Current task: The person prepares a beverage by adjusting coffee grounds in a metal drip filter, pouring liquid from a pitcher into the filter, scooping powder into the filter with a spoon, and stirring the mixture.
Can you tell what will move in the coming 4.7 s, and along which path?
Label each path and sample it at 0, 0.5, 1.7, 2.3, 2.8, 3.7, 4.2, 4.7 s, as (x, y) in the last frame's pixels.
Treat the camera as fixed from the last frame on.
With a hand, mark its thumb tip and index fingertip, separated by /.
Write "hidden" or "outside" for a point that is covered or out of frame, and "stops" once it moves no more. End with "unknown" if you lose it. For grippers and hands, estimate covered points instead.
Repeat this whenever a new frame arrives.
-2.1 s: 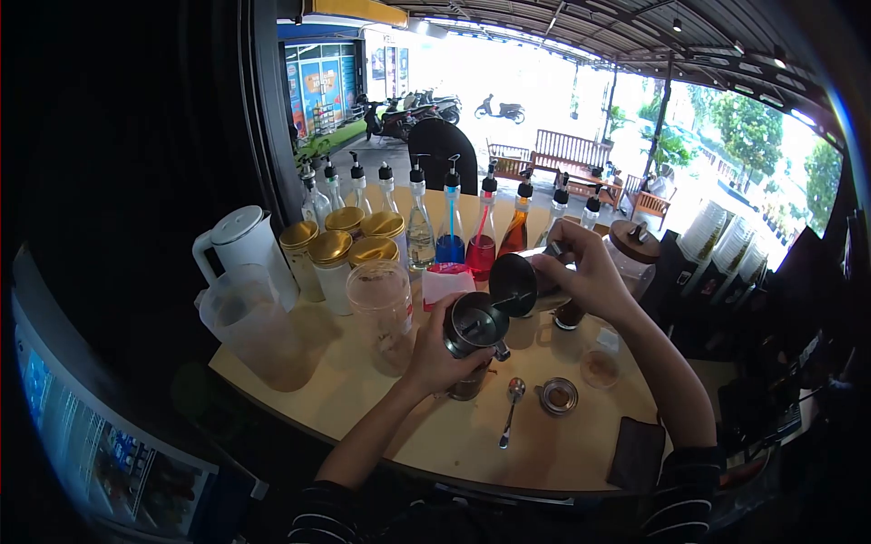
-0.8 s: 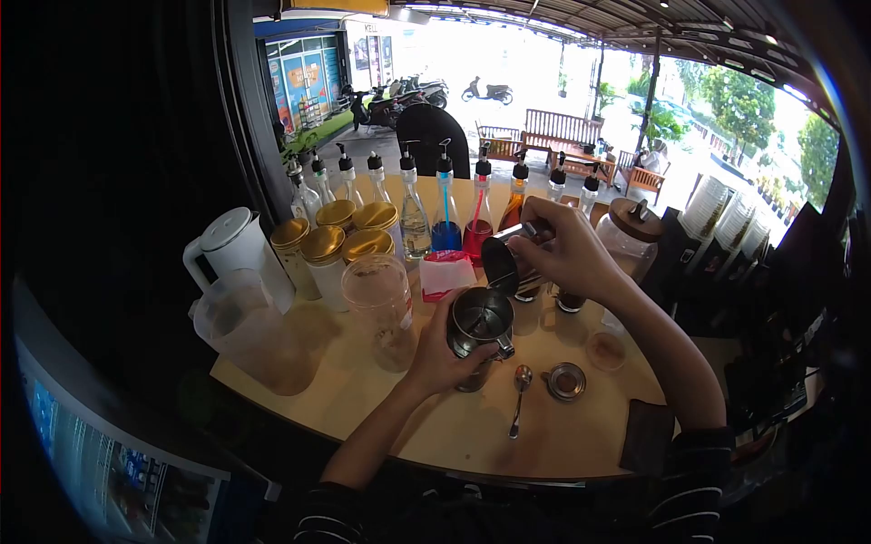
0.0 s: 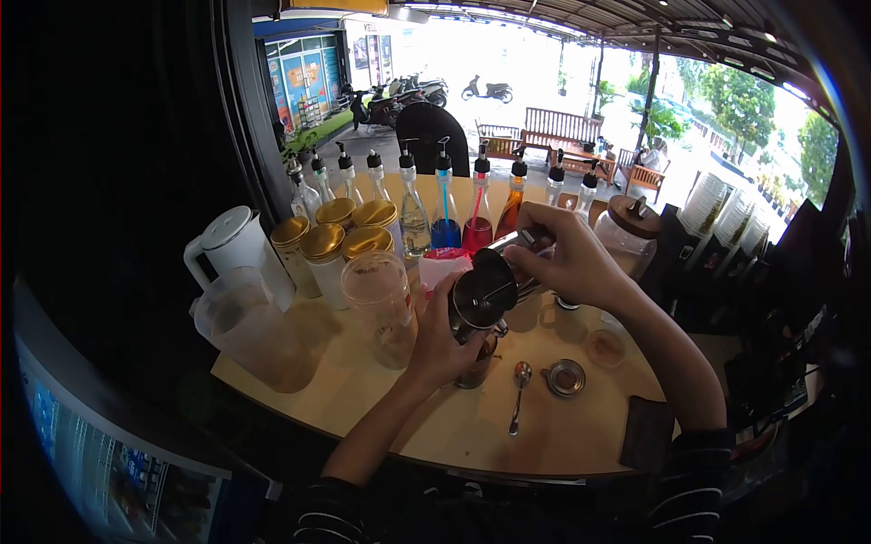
metal drip coffee filter: (479, 302) (473, 310) (466, 299) (462, 311) (467, 319) (478, 330) (469, 328) (469, 328)
small stainless steel pitcher: (509, 267) (523, 264) (564, 266) (543, 328) (535, 331) (535, 332) (529, 337) (529, 337)
left hand: (490, 332)/(458, 274) (489, 341)/(456, 278) (489, 319)/(444, 258) (482, 331)/(440, 271) (488, 344)/(445, 279) (492, 357)/(432, 300) (412, 346)/(358, 318) (384, 349)/(348, 305)
right hand: (509, 252)/(522, 242) (522, 250)/(540, 238) (583, 234)/(592, 242) (565, 306)/(573, 315) (564, 321)/(564, 331) (565, 322)/(563, 332) (538, 295)/(545, 277) (380, 322)/(375, 320)

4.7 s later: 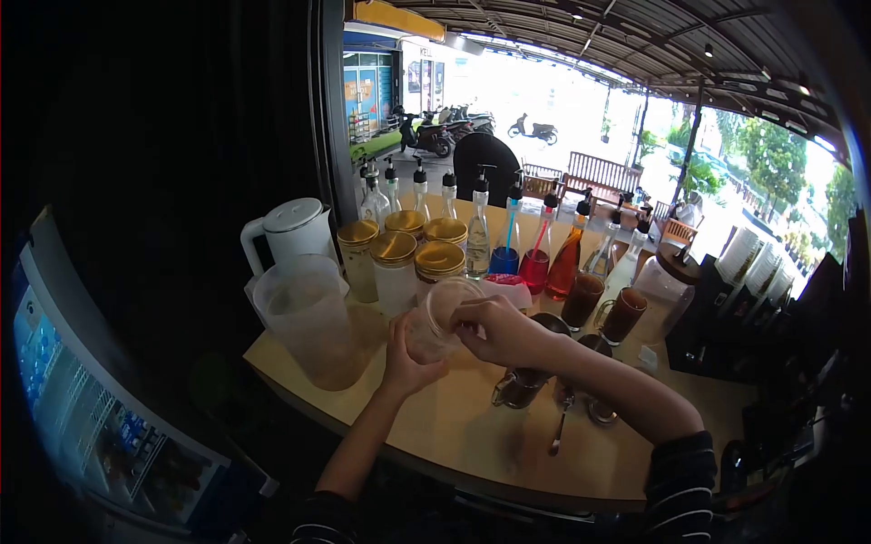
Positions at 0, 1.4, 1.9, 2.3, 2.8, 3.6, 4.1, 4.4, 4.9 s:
tall clear plastic powder container: (441, 322) (460, 361) (458, 356) (452, 351) (455, 350) (456, 349) (443, 332) (431, 322) (428, 320)
white plastic scoop: hidden hidden hidden hidden (465, 367) (458, 352) (498, 324) (573, 318) (585, 318)
left hand: (442, 359)/(414, 311) (454, 378)/(426, 326) (451, 374)/(423, 325) (442, 376)/(422, 324) (444, 377)/(423, 326) (451, 379)/(422, 326) (452, 381)/(419, 330) (455, 377)/(420, 329) (458, 372)/(430, 328)
right hand: (463, 326)/(458, 324) (453, 368)/(452, 368) (463, 375)/(464, 370) (480, 373)/(461, 363) (490, 376)/(469, 362) (502, 352)/(490, 352) (542, 338)/(538, 328) (605, 337)/(600, 324) (614, 338)/(610, 327)

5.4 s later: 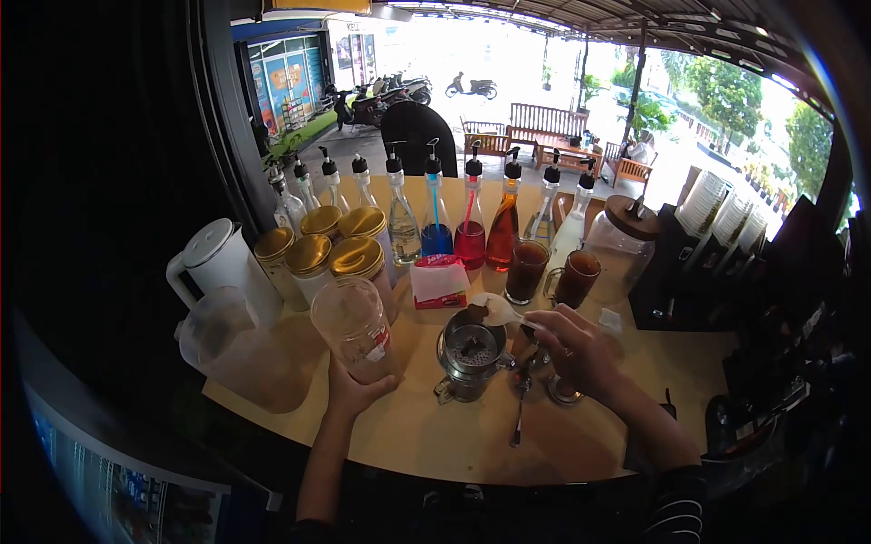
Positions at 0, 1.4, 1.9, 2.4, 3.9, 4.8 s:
left hand: (395, 379)/(358, 333) (394, 379)/(356, 333) (391, 378)/(351, 332) (395, 382)/(351, 337) (347, 367)/(316, 341) (497, 376)/(463, 317)
right hand: (538, 334)/(530, 316) (551, 350)/(542, 325) (542, 345)/(528, 317) (550, 346)/(533, 319) (533, 315)/(538, 290) (563, 349)/(563, 352)

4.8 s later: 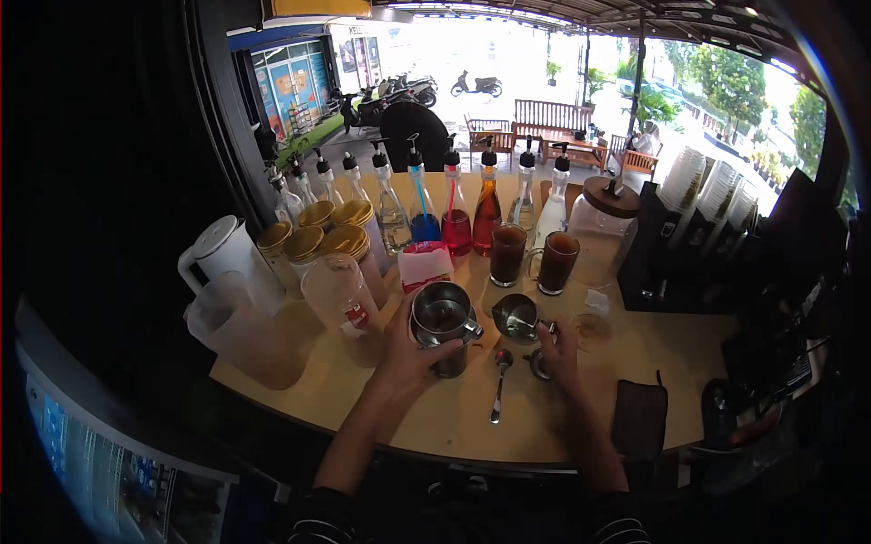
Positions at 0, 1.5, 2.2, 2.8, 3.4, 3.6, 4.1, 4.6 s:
small stainless steel pitcher: (514, 320) (455, 264) (448, 266) (450, 265) (445, 259) (438, 258) (454, 259) (492, 284)
right hand: (539, 325)/(540, 328) (469, 262)/(481, 248) (464, 264)/(475, 248) (467, 261)/(478, 246) (460, 253)/(473, 238) (451, 252)/(462, 236) (471, 252)/(484, 238) (522, 257)/(530, 257)

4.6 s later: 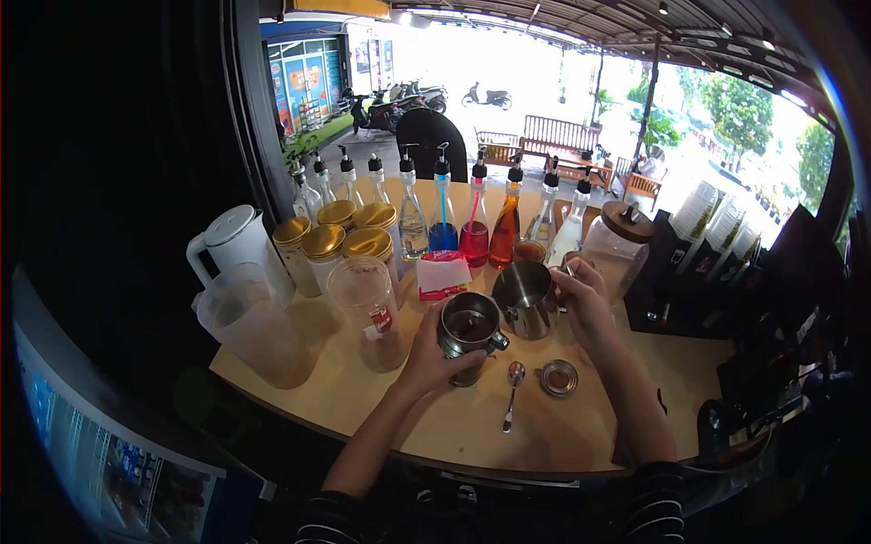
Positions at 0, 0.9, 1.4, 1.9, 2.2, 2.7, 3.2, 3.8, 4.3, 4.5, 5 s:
small stainless steel pitcher: (525, 298) (437, 364) (323, 391) (319, 386) stops
large translucent plastic jug: (253, 325) (253, 325) (257, 326) (237, 324) (221, 329) (232, 337) (230, 335) (231, 333) stops
left hand: (484, 356)/(458, 300) (333, 397)/(304, 362) (199, 311)/(222, 293) (205, 306)/(214, 280) (217, 337)/(207, 291) (241, 360)/(220, 302) (243, 360)/(218, 302) (246, 363)/(223, 302) (243, 362)/(220, 302) (243, 361)/(217, 302) (237, 356)/(212, 301)
right hand: (552, 274)/(559, 275) (481, 349)/(487, 343) (342, 377)/(350, 384) stops

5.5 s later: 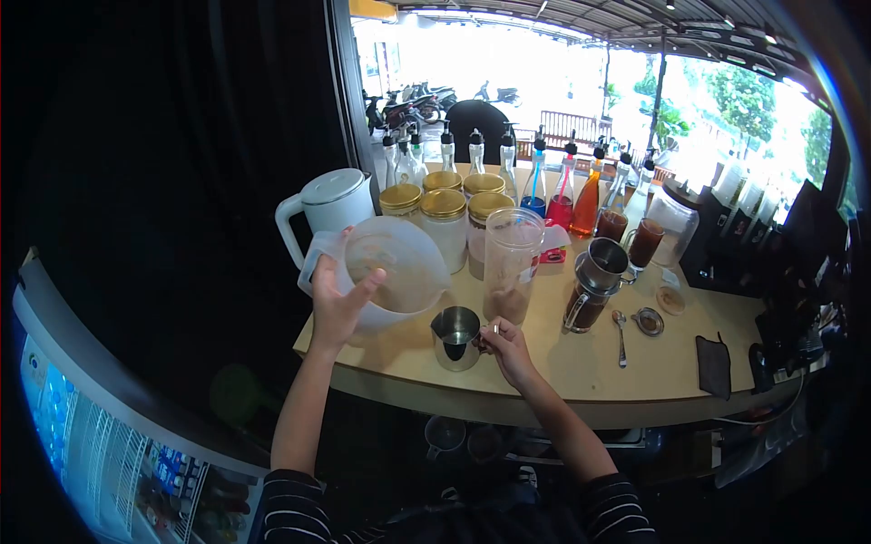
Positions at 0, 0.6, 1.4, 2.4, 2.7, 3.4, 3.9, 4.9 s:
small stainless steel pitcher: (456, 339) (459, 338) (648, 299) (651, 229) (650, 227) (649, 222) (649, 213) (620, 268)
left hand: (381, 272)/(357, 230) (333, 248)/(340, 237) (589, 303)/(573, 269) (615, 291)/(591, 246) stops
right hand: (482, 327)/(490, 337) (488, 328)/(494, 337) (674, 286)/(677, 284) (655, 209)/(665, 212) (655, 210)/(662, 208) (653, 209)/(662, 206) (653, 195)/(665, 198) (635, 257)/(641, 261)

